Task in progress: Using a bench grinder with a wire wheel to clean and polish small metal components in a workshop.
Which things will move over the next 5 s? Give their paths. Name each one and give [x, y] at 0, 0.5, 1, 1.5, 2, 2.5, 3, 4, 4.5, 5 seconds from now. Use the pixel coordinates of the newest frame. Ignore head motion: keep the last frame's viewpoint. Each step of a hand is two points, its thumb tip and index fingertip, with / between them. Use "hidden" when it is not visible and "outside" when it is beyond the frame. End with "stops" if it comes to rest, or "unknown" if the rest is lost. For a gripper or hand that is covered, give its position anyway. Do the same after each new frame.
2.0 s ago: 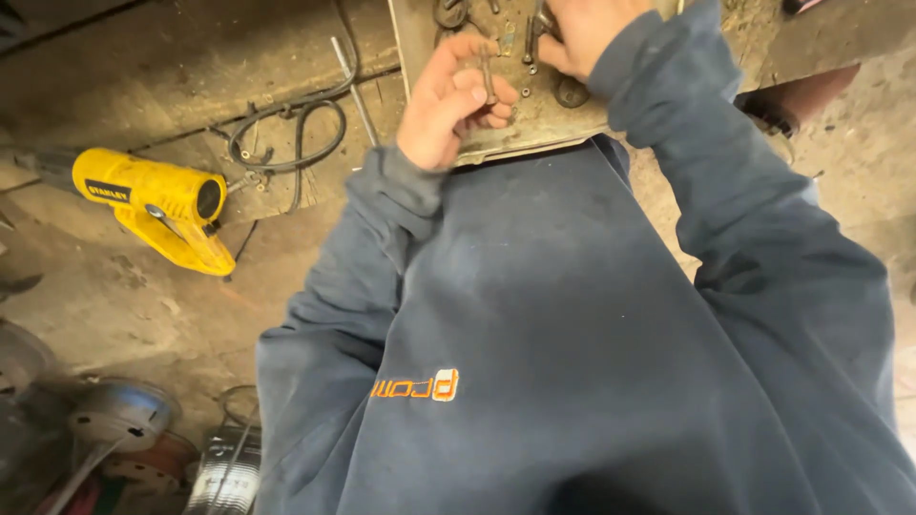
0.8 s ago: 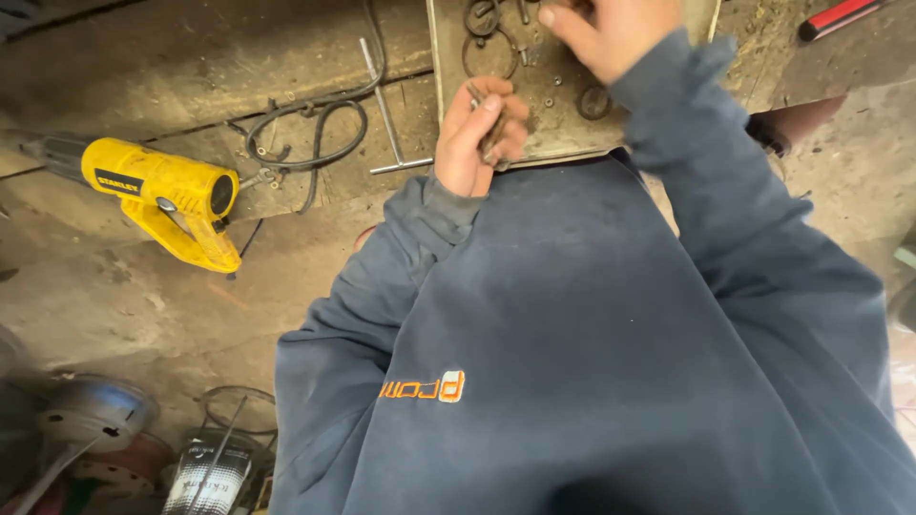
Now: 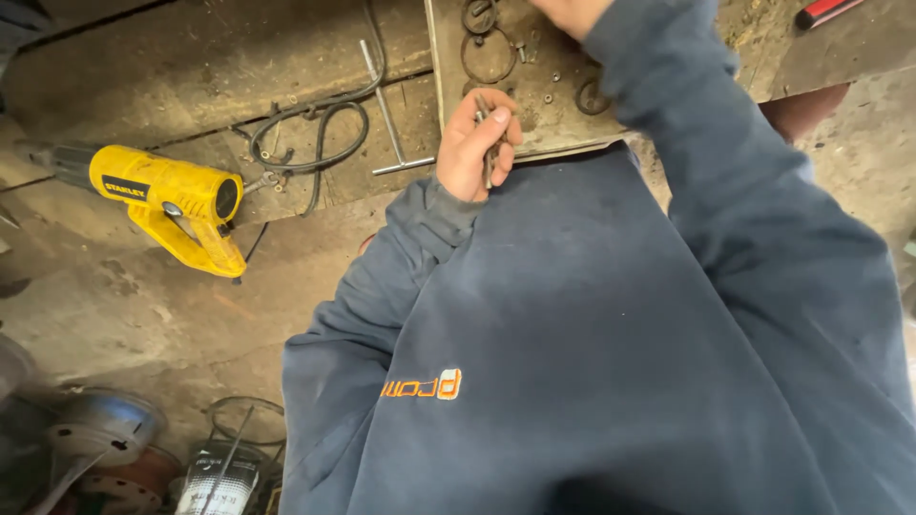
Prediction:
bunch of steel bolts: [490, 143] [475, 140] [438, 123] [463, 124] [469, 119] [490, 152] [502, 155] [494, 144] [486, 142] [493, 187]
large thin metal ring: [488, 56] [488, 92] stops
small dark ring: [479, 16] [489, 91] stops
rectangular metal cover plate: hidden [578, 28] [578, 28] [578, 28] [578, 28] [578, 28] [578, 28] [568, 44] [585, 76] [585, 76]
left hand: [498, 112]/[504, 106] [493, 123]/[500, 112] [426, 88]/[442, 60] [455, 86]/[471, 70] [456, 95]/[470, 66] [501, 127]/[509, 116] [511, 119]/[528, 116] [506, 125]/[515, 116] [483, 107]/[509, 103] [447, 163]/[500, 140]

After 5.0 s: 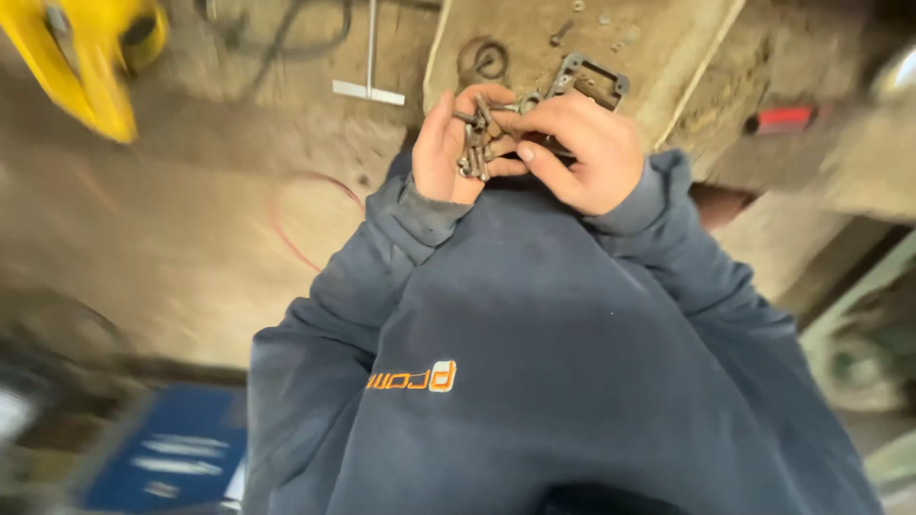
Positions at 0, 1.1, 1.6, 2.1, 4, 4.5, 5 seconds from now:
bunch of steel bolts: [477, 140] [60, 343] outside outside hidden hidden hidden
left hand: [441, 95]/[501, 95] [95, 321]/[83, 302] outside outside unknown
right hand: [527, 142]/[515, 118] [18, 392]/[19, 380] outside outside outside outside outside

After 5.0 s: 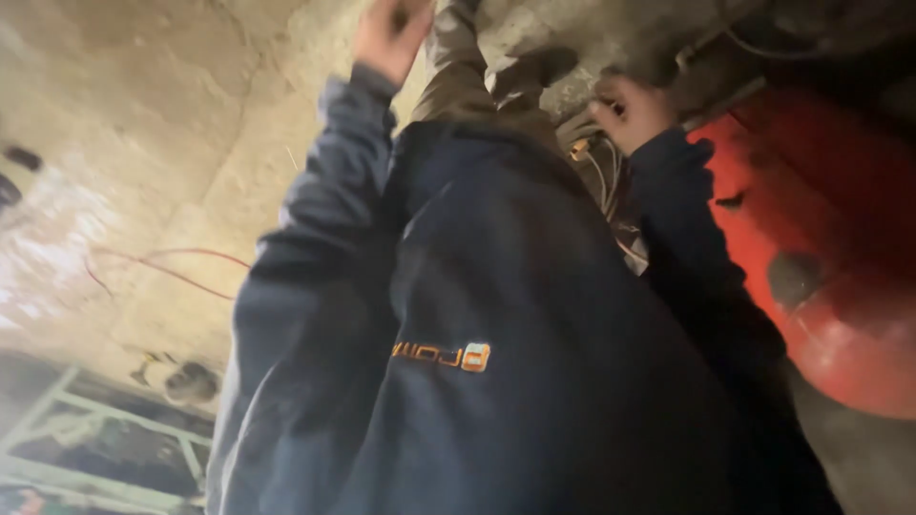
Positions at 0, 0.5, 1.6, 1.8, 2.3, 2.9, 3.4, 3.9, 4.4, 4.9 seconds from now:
left hand: [418, 42]/[408, 25] [403, 176]/[387, 152] outside outside outside outside outside outside outside outside
right hand: [598, 107]/[600, 87] [507, 32]/[514, 31] [486, 22]/[498, 10] [493, 30]/[493, 6] outside outside unknown

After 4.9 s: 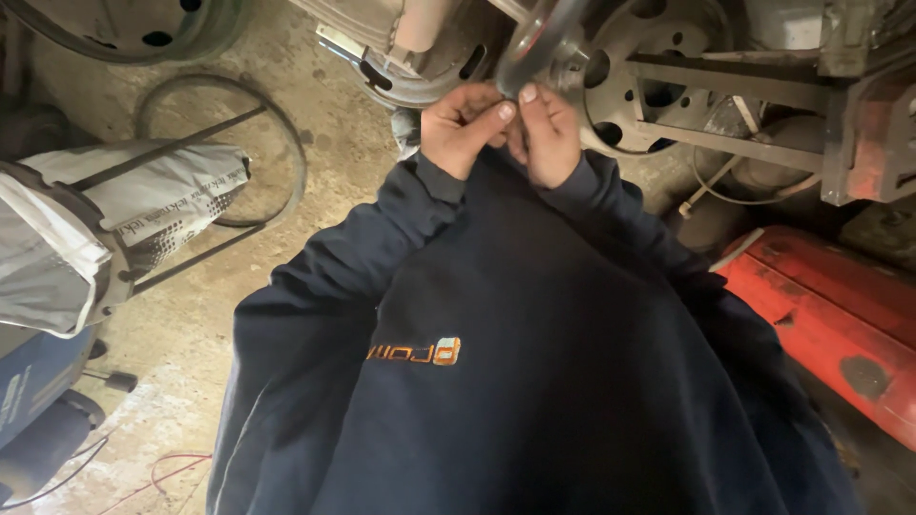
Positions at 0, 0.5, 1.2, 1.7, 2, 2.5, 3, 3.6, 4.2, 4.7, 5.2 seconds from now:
steel bolt: [515, 99] [510, 97] [497, 109] [502, 133] [501, 111] [498, 95] [512, 99] stops
left hand: [503, 114]/[502, 100] [502, 101]/[497, 97] [493, 128]/[490, 112] [491, 138]/[487, 150] [485, 123]/[494, 109] [486, 100]/[489, 91] [499, 104]/[501, 99] [502, 103]/[503, 95] [497, 102]/[498, 93] stops
right hand: [529, 92]/[508, 102] [513, 97]/[499, 106] [511, 115]/[503, 132] [505, 150]/[506, 130] [512, 124]/[518, 113] [508, 105]/[520, 106] [518, 108]/[531, 103] [524, 101]/[535, 88] [519, 100]/[534, 98] [520, 96]/[532, 92] [513, 116]/[528, 101]

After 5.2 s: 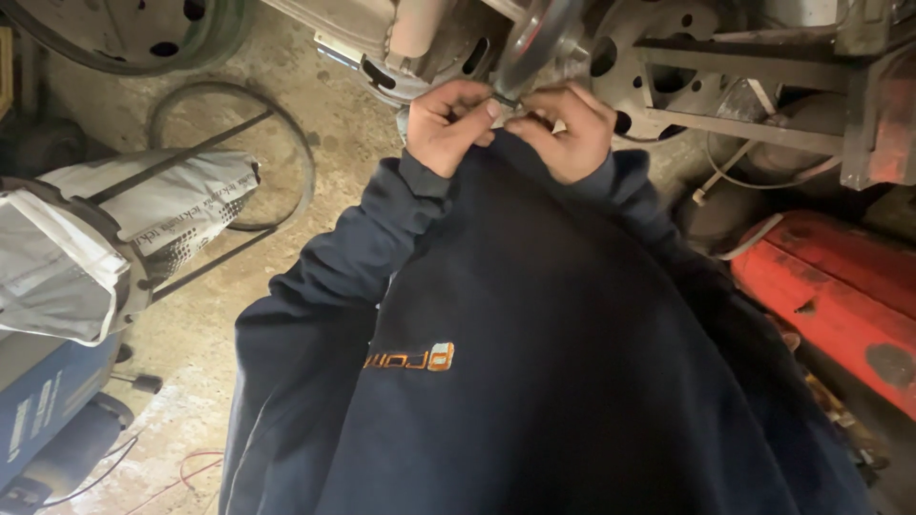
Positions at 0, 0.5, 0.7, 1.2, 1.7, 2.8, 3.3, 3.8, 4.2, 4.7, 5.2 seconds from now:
steel bolt: [508, 103] [509, 98] [511, 93] [516, 101] [513, 134] hidden hidden hidden hidden hidden hidden
steel bolt: hidden hidden hidden hidden hidden hidden hidden hidden hidden [532, 131] [492, 126]
left hand: [492, 111]/[491, 101] [496, 106]/[497, 98] [497, 102]/[498, 97] [501, 109]/[504, 101] [489, 134]/[478, 120] [604, 207]/[620, 183] [594, 205]/[609, 186] [569, 198]/[582, 178] [570, 181]/[581, 162] [506, 139]/[511, 118] [476, 133]/[484, 115]
right hand: [511, 121]/[525, 106] [523, 107]/[528, 97] [523, 104]/[528, 97] [525, 110]/[537, 98] [516, 139]/[530, 124] unknown

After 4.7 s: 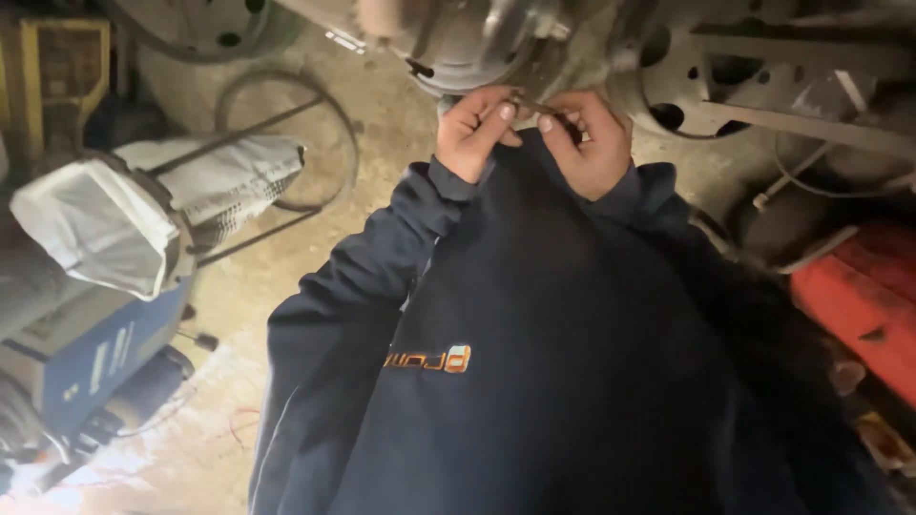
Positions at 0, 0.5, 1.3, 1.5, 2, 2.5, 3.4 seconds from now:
steel bolt: [532, 106] [487, 98] [498, 92] [502, 90] stops
left hand: [508, 115]/[516, 92] [476, 107]/[486, 89] [484, 97]/[489, 92] [486, 95]/[491, 90] [489, 95]/[494, 82] [490, 97]/[497, 86] [492, 100]/[493, 93]
right hand: [548, 122]/[553, 106] [497, 108]/[499, 97] [510, 102]/[514, 92] [514, 97]/[513, 92] [518, 89]/[512, 95] [521, 84]/[513, 107] [518, 94]/[506, 110]

